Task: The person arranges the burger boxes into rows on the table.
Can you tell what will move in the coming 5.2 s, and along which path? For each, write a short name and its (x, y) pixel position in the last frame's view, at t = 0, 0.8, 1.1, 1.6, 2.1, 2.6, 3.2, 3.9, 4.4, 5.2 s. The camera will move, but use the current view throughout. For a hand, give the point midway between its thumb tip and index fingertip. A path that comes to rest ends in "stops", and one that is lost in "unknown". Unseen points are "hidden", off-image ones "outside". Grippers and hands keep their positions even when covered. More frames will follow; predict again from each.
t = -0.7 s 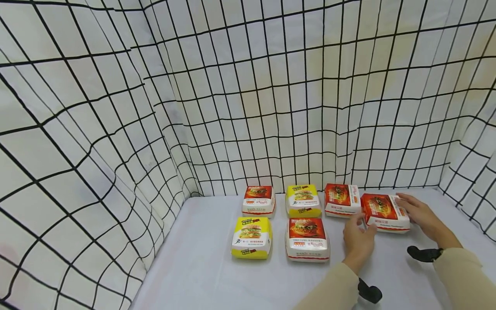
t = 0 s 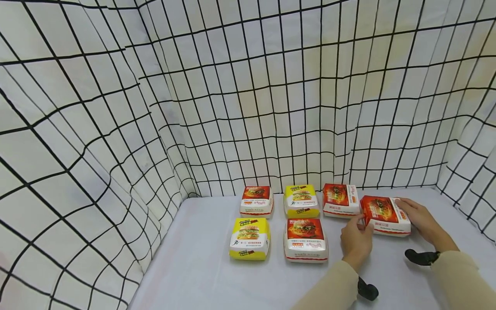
large red and white burger box: (385, 215) (389, 221) (390, 225) (391, 230) (389, 233) (386, 237) (383, 240) (381, 240) (380, 240) (376, 240)
left hand: (358, 218) (358, 222) (357, 223) (357, 224) (353, 225) (352, 228) (355, 229) (348, 227) stops

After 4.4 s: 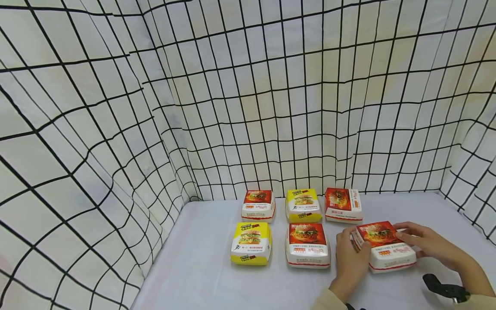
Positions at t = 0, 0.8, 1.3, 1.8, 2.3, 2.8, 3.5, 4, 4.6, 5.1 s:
left hand: (353, 233) (350, 231) (349, 231) (348, 231) (348, 230) (351, 226) (334, 189) (333, 193) (337, 205) (340, 208)
right hand: (384, 229) (379, 229) (378, 229) (377, 229) (377, 230) (381, 229) (377, 206) (353, 193) (344, 195) (343, 198)

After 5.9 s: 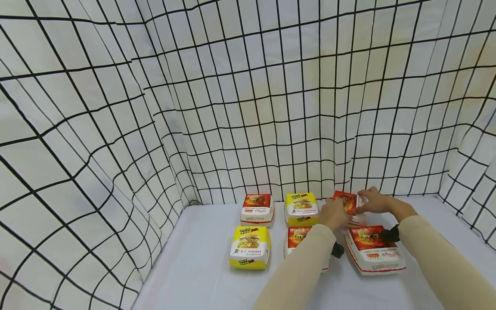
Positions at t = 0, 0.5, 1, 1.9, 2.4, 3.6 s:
left hand: (338, 211) (338, 207) (336, 205) (331, 202) (336, 206) (333, 208)
right hand: (344, 203) (347, 203) (349, 204) (355, 205) (355, 203) (357, 210)

